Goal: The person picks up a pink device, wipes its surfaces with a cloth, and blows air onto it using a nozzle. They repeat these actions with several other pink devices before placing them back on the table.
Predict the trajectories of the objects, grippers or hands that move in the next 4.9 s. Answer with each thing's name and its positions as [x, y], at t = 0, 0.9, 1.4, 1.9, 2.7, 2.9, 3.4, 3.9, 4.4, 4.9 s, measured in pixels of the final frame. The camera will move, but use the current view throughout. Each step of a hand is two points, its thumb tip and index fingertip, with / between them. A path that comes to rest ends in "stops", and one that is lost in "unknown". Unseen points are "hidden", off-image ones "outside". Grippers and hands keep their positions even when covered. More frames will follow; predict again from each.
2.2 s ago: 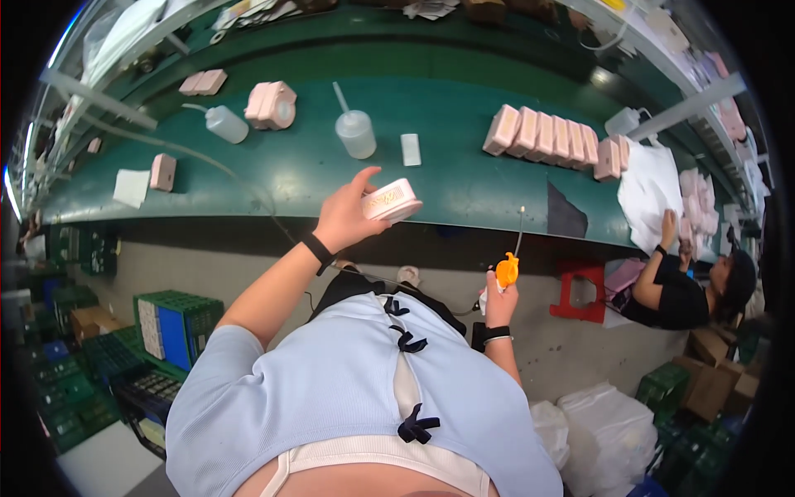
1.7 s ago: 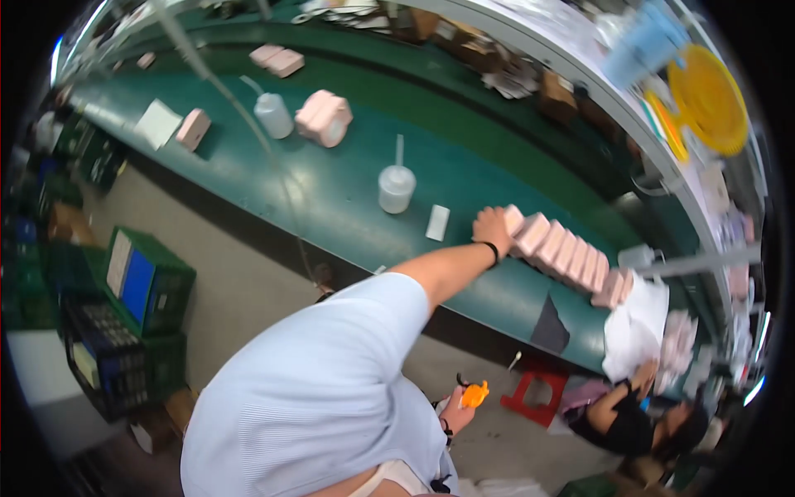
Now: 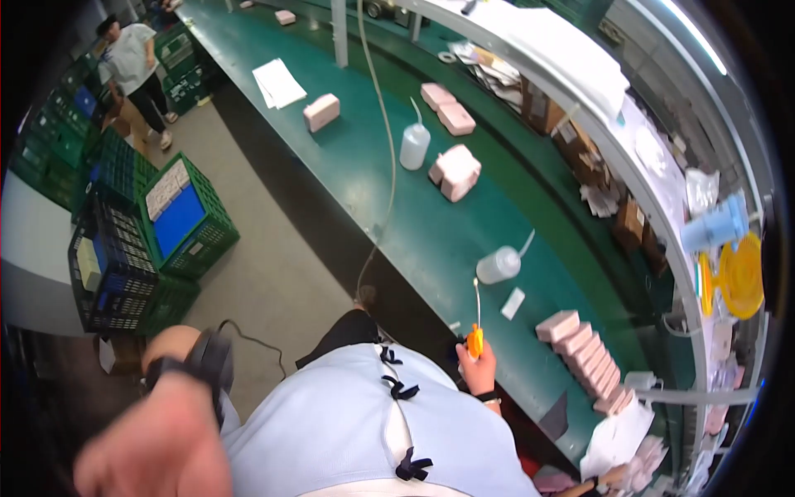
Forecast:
orange air blow gun: [476, 340] [448, 289] [448, 298] [451, 328] [482, 332] [477, 324] [477, 330] [471, 367] [480, 377] [487, 366]
pink device: [322, 112] [307, 119] [300, 85] [300, 85] hidden hidden hidden hidden hidden hidden
clear squeeze bottle: [415, 145] [415, 145] [415, 145] [415, 145] [415, 145] [406, 145] [379, 121] stops
pink device: [461, 178] [461, 178] [461, 178] [459, 175] [483, 210] stops
pink device: [447, 165] [447, 165] [447, 165] [452, 157] [472, 196] stops
pink device: [437, 96] [437, 96] [437, 96] [437, 96] [437, 96] [437, 96] [437, 96] [501, 148] [501, 161] [448, 170]
left hand: outside [298, 135]/[293, 126] [360, 144]/[345, 121] [457, 192]/[459, 152] [449, 203]/[425, 177] [412, 172]/[382, 151] [383, 145]/[355, 130] [488, 162]/[491, 137] [485, 172]/[495, 154] [445, 184]/[431, 167]
right hand: [460, 349]/[468, 342] [436, 295]/[446, 286] [434, 300]/[446, 295] [438, 329]/[451, 324] [470, 334]/[480, 327] [466, 327]/[476, 320] [465, 330]/[476, 325] [460, 361]/[472, 358] [475, 369]/[478, 366] [476, 362]/[486, 354]

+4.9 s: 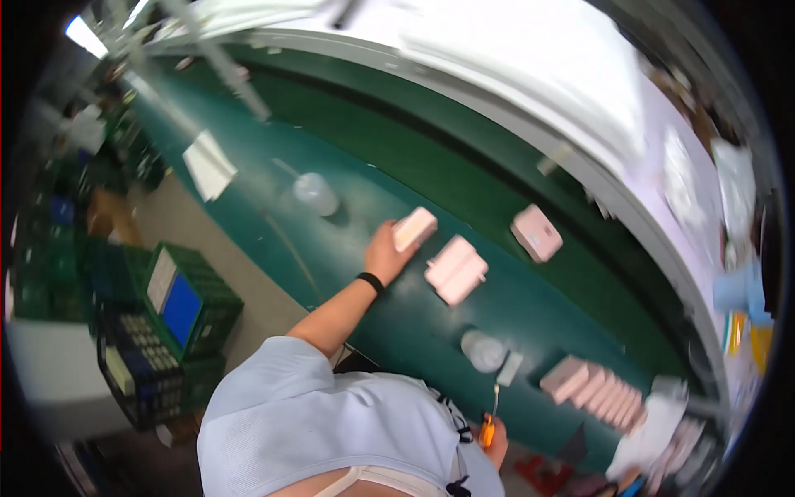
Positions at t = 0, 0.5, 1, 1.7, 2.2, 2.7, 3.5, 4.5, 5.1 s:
orange air blow gun: [488, 432] [482, 441] [493, 443] [421, 415] [347, 395] [339, 387] [446, 403] hidden [470, 440]
white wiping cloth: hidden hidden hidden hidden hidden hidden [425, 418] [438, 434] [378, 435]
pink device: [537, 234] [537, 234] [546, 232] [315, 324] [261, 347] [267, 379] [293, 342] [372, 393] [367, 399]
left hand: [414, 245]/[395, 223] [515, 270]/[528, 231] [546, 259]/[566, 227] [287, 342]/[315, 320] [259, 377]/[251, 343] [255, 408]/[277, 388] [269, 378]/[290, 343] [350, 442]/[363, 421] [354, 443]/[365, 428]
right hand: [477, 430]/[487, 419] [477, 438]/[487, 434] [487, 441]/[498, 435] [421, 432]/[436, 418] [352, 413]/[364, 404] [348, 400]/[360, 387] [427, 405]/[443, 400] [438, 446]/[444, 434] [368, 456]/[363, 441]

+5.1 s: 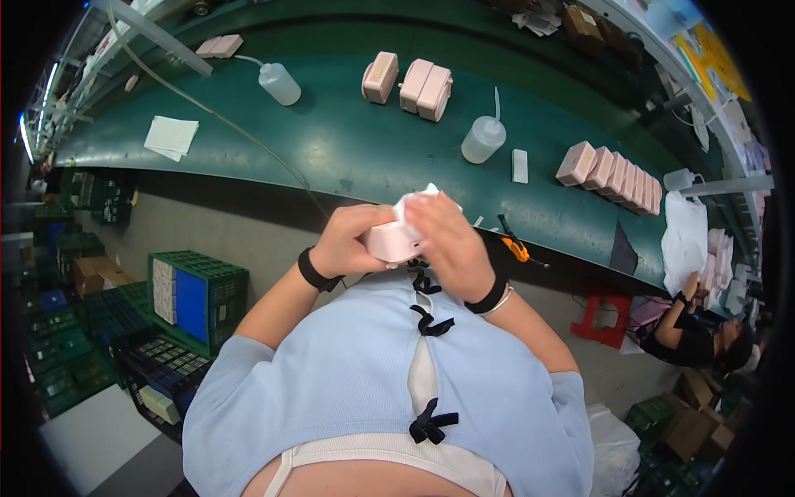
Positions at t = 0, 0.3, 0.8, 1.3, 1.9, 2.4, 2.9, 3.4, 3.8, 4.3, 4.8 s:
white wiping cloth: [416, 203] [445, 221] [398, 166] [416, 152] [450, 162] [401, 162] [409, 159] [548, 268] [606, 280] [619, 286] [619, 273]
pink device: [395, 240] [388, 222] [385, 210] [393, 186] [372, 182] [379, 202] [365, 197] [487, 196] [607, 236] [642, 262] [634, 247]
left hand: [398, 260]/[401, 222] [376, 229]/[392, 197] [366, 174]/[401, 174] [382, 186]/[402, 182] [375, 189]/[406, 189] [337, 171]/[395, 175] [327, 169]/[384, 164] [455, 155]/[501, 185] [583, 195]/[603, 235] [599, 202]/[597, 214] [438, 171]/[433, 172]
right hand: [418, 244]/[404, 221] [447, 201]/[441, 182] [409, 192]/[401, 173] [433, 172]/[430, 152] [448, 169]/[444, 154] [421, 163]/[401, 164] [368, 239]/[370, 185] [527, 270]/[539, 247] [592, 272]/[616, 247] [631, 269]/[627, 267] [620, 260]/[614, 257]

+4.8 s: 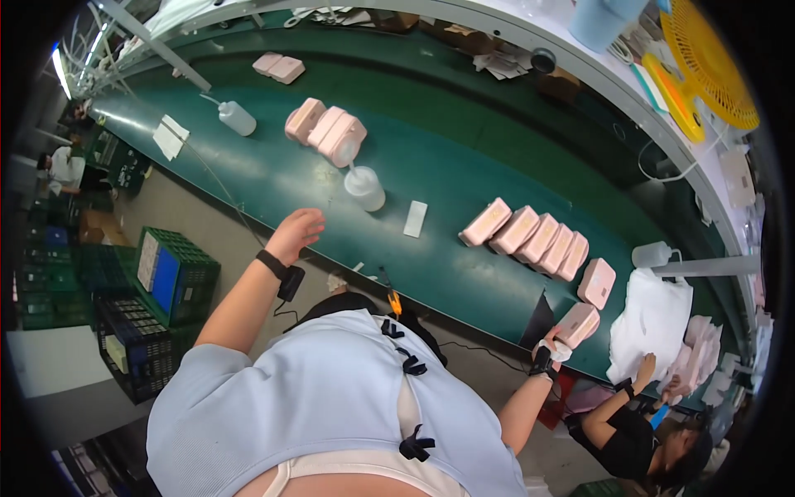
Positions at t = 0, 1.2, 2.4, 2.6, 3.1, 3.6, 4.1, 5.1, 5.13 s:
orange air blow gun: [394, 301] [394, 301] [394, 301] [394, 301] [417, 322] [439, 281] [310, 239] [259, 233] [257, 229]
white wiping cloth: [555, 350] [293, 219] [311, 254] [313, 279] [393, 322] [404, 293] hidden hidden hidden
pink device: [287, 70] [321, 83] [286, 124] stops
pink device: [267, 63] [267, 63] [340, 87] [332, 82] [303, 166] [288, 210] [259, 247] [233, 261] [232, 266]
left hand: [317, 212]/[322, 212] [320, 89]/[322, 67] [326, 83]/[312, 59] [317, 62]/[308, 55] [234, 126]/[290, 127] [218, 192]/[270, 183] [203, 232]/[243, 222] [210, 275]/[226, 238] [208, 275]/[227, 241]
right hand: [560, 337]/[553, 333] [297, 196]/[298, 198] [323, 232]/[323, 232] [327, 258]/[328, 260] [409, 310]/[422, 308] [410, 281]/[423, 266] [319, 253]/[326, 242] [269, 241]/[279, 229] [267, 241]/[279, 229]

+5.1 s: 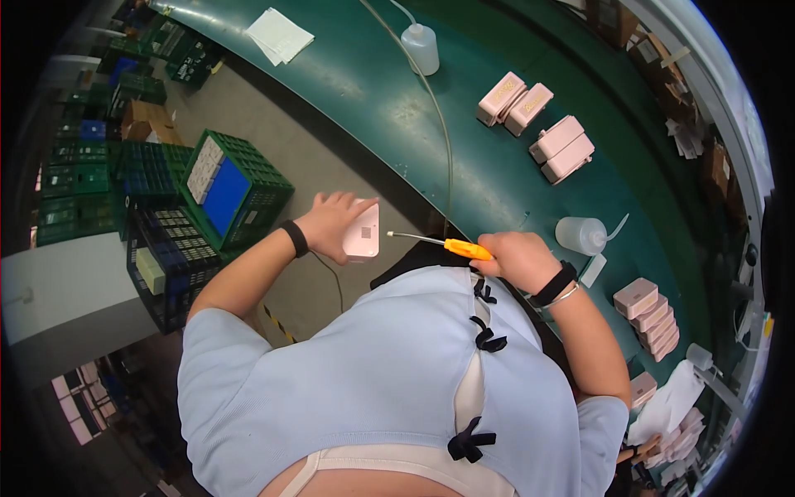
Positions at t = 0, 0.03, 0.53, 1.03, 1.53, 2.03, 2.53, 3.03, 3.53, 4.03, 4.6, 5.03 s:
orange air blow gun: [468, 250] [468, 244] [471, 247] [545, 299] [543, 340] [551, 340] [551, 340] [551, 340] [551, 340] [551, 340] [599, 377] [506, 302]
white wiping cloth: hidden hidden hidden hidden [519, 330] [526, 314] [549, 372] [577, 416] [628, 368] [516, 343] [570, 358] hidden
pink device: [569, 158] [569, 158] [569, 158] [569, 158] [569, 158] [569, 158] [569, 158] [569, 158] [569, 158] [569, 154] [549, 167] [424, 192]
pink device: [361, 229] [360, 235] [341, 195] [409, 151] [516, 183] [584, 256] [633, 344] [627, 409] [663, 361] [668, 355] stops
left hand: [356, 264]/[375, 209] [352, 264]/[375, 212] [310, 191]/[336, 177] [415, 189]/[373, 119] [474, 214]/[520, 146] [521, 262]/[597, 230] [546, 243]/[578, 192] [547, 274]/[584, 253] [518, 213]/[530, 176] [557, 163]/[564, 127] [534, 174]/[538, 135] [418, 194]/[420, 160]
right hand: [478, 263]/[493, 252] [477, 263]/[493, 251] [475, 262]/[491, 253] [534, 308]/[542, 298] [541, 324]/[541, 325] [545, 275]/[555, 254] [575, 352]/[594, 336] [599, 401]/[609, 403] [642, 365]/[649, 370] [520, 333]/[542, 326] [570, 358]/[583, 352] [504, 308]/[517, 303]

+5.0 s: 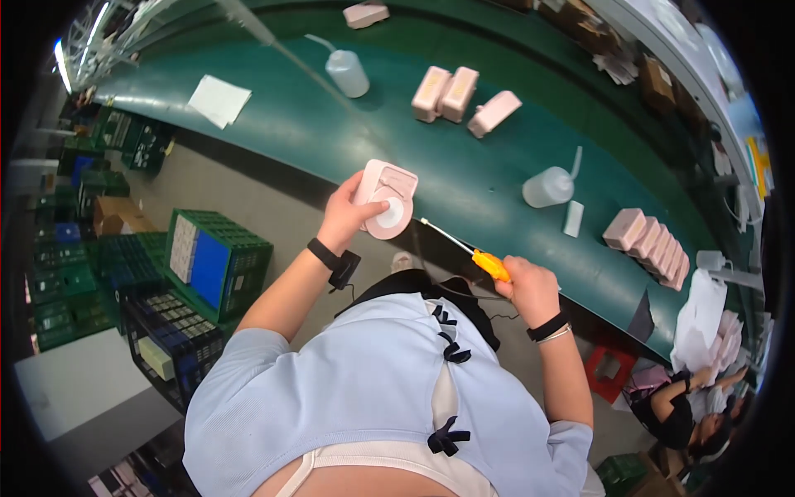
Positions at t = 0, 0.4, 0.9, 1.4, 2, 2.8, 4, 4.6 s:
orange air blow gun: [491, 265] [400, 246] [388, 244] [354, 274] [402, 277] [546, 294] hidden [552, 295]
white wiping cloth: hidden hidden hidden hidden hidden [519, 298] [632, 351] [629, 322]
pink device: [386, 199] [322, 226] [276, 255] [266, 250] [293, 224] [375, 197] [650, 313] [667, 286]
left hand: [382, 203]/[375, 172] [315, 239]/[321, 206] [277, 243]/[302, 249] [263, 253]/[280, 247] [276, 226]/[290, 216] [377, 203]/[418, 204] [620, 276]/[608, 297] [450, 67]/[430, 57]
right hand: [499, 283]/[509, 273] [429, 258]/[441, 247] [411, 255]/[424, 244] [377, 273]/[388, 260] [412, 293]/[423, 286] [539, 282]/[537, 281] [643, 336]/[652, 328] [643, 311]/[651, 320]

